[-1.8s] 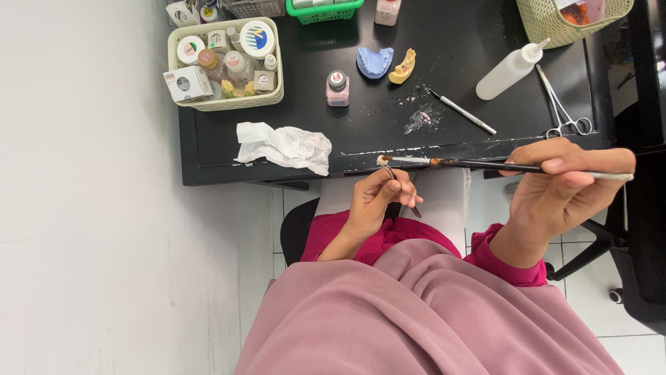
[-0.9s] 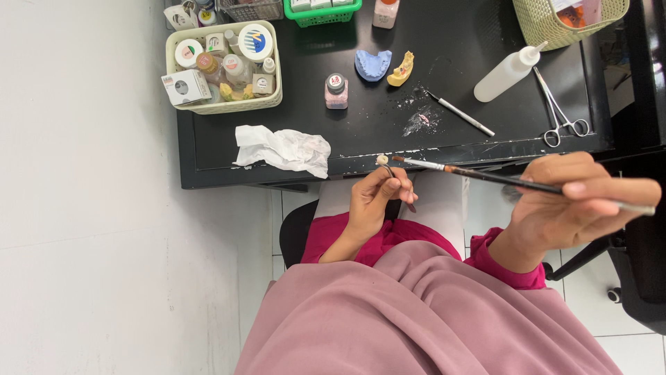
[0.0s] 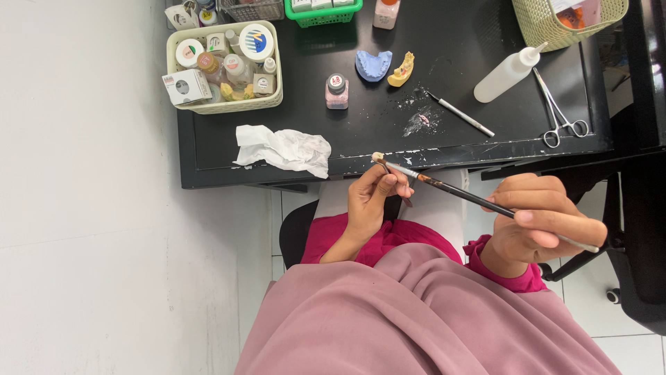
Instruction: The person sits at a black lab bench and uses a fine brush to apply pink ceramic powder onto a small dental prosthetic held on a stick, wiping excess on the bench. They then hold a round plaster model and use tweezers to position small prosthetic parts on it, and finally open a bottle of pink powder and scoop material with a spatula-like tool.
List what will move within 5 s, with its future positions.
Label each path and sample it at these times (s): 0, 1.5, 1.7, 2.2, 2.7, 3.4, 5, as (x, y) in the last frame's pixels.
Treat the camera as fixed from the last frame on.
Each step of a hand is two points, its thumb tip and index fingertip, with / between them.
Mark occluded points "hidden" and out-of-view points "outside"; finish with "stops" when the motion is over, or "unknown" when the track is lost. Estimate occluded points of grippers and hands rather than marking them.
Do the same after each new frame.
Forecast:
black-handled fine brush: (481, 202) (499, 114) (496, 110) (493, 110) (489, 109) (494, 114) (487, 121)
right hand: (543, 246)/(540, 211) (509, 129)/(521, 133) (504, 126)/(516, 130) (503, 126)/(507, 125) (503, 126)/(506, 121) (526, 124)/(517, 124) outside

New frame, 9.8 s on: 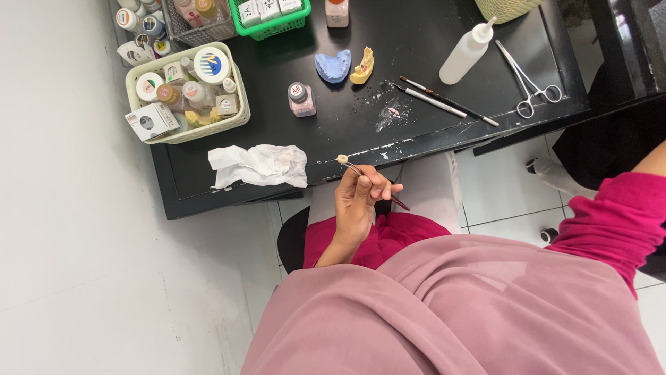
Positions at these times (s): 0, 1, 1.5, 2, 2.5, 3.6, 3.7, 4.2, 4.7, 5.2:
curved metal tweezers: (376, 185) (355, 202) (339, 196) (337, 191) (338, 188) (345, 185) (349, 185) (365, 179) (379, 172) (379, 155)
small ceramic dental crown: (341, 158) (321, 177) (304, 174) (301, 169) (303, 167) (313, 165) (316, 164) (338, 160) (352, 157) (357, 135)
round cream plaster disc: hidden (433, 114) (353, 129) (345, 127) stops
left hand: (365, 178)/(377, 182) (345, 197)/(357, 199) (328, 191)/(340, 193) (325, 185)/(338, 188) (327, 183)/(339, 186) (335, 181)/(347, 183) (338, 179)/(351, 183) (360, 176)/(372, 177) (371, 168)/(384, 168) (370, 176)/(361, 155)
right hand: (639, 37)/(661, 13) (420, 142)/(453, 107) (345, 153)/(365, 114) (339, 151)/(357, 112) (339, 150)/(356, 111) (354, 149)/(372, 110) (371, 155)/(383, 130) (378, 189)/(381, 179) (381, 177)/(380, 171) (382, 162)/(382, 159)

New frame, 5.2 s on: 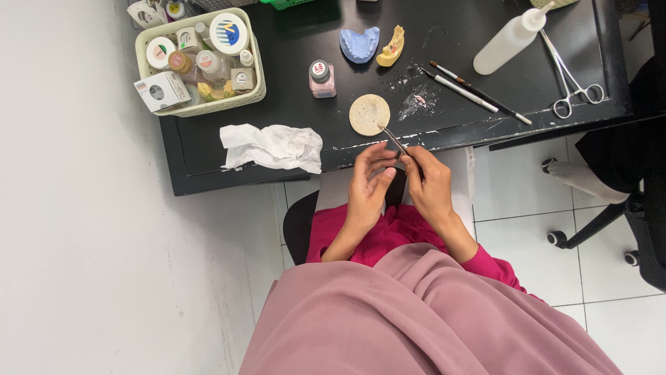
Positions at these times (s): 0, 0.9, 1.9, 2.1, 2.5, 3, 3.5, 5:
left hand: (391, 171)/(382, 147) (380, 135)/(350, 96) unknown

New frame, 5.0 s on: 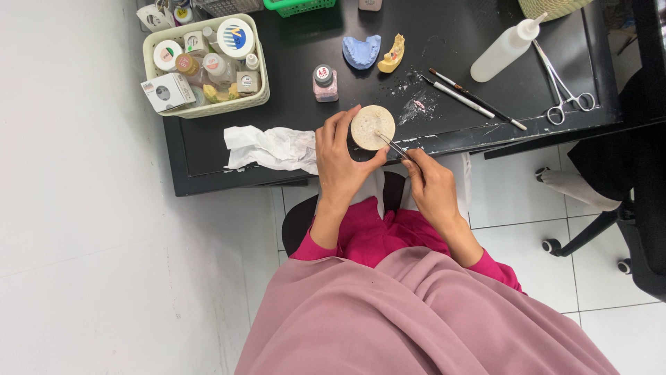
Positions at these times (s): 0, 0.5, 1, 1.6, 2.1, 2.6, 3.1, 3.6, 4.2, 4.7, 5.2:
curved metal tweezers: (403, 154) (403, 154) (402, 154) (403, 153) (407, 154) (421, 167) (461, 177) (471, 179) (471, 177) (472, 176) (473, 170)
small ceramic dental crown: (376, 132) (376, 132) (376, 132) (375, 131) (375, 130) (373, 134) (390, 152) (394, 168) (384, 171) (365, 141) (375, 165)
round cream plaster disc: (373, 128) (373, 128) (373, 126) (372, 126) (372, 126) (373, 129) (394, 145) (406, 164) (403, 175) (387, 145) (390, 165)
left hand: (383, 150)/(357, 109) (383, 150)/(357, 109) (383, 149)/(355, 108) (384, 150)/(356, 108) (383, 148)/(355, 107) (384, 155)/(359, 107) (387, 184)/(398, 114) (369, 204)/(420, 131) (345, 216)/(442, 139) (328, 185)/(426, 97) (339, 203)/(421, 131)
right hand: (406, 161)/(407, 154) (407, 161)/(408, 154) (408, 161)/(409, 155) (409, 163)/(410, 154) (412, 163)/(413, 154) (421, 172)/(424, 162) (450, 183)/(450, 175) (462, 187)/(461, 179) (462, 185)/(462, 176) (462, 182)/(463, 175) (464, 179)/(466, 170)

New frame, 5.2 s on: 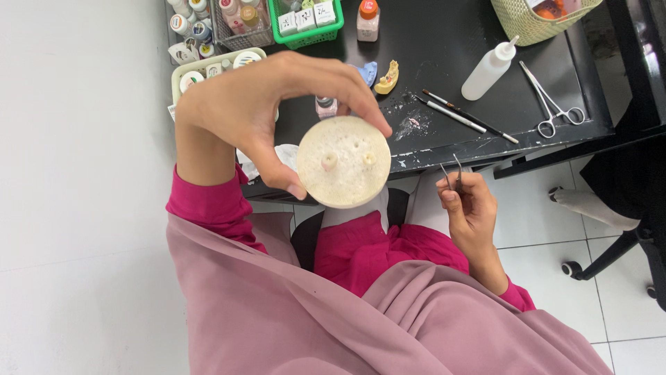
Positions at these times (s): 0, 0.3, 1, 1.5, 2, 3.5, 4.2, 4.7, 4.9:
curved metal tweezers: (455, 182) (456, 179) (456, 174) (444, 146) (422, 146) (421, 137) (417, 141) (424, 140) (424, 140)
small ceramic dental crown: (329, 161) (338, 183) (372, 175) (341, 145) (348, 145) stops
round cream plaster disc: (343, 161) (351, 181) (376, 168) (340, 141) (346, 142) stops
left hand: (297, 196)/(369, 131) (314, 212)/(379, 153) (356, 204)/(385, 137) (352, 167)/(329, 119) (362, 158)/(329, 129) (370, 159)/(328, 137) (367, 159)/(321, 129) (329, 162)/(311, 150) (303, 160)/(265, 143)
right hand: (446, 190)/(448, 182) (447, 187)/(448, 181) (446, 181)/(447, 175) (440, 154)/(439, 138) (419, 151)/(421, 135) (429, 146)/(417, 131) (430, 139)/(420, 133) (440, 133)/(431, 129) (444, 136)/(435, 132)

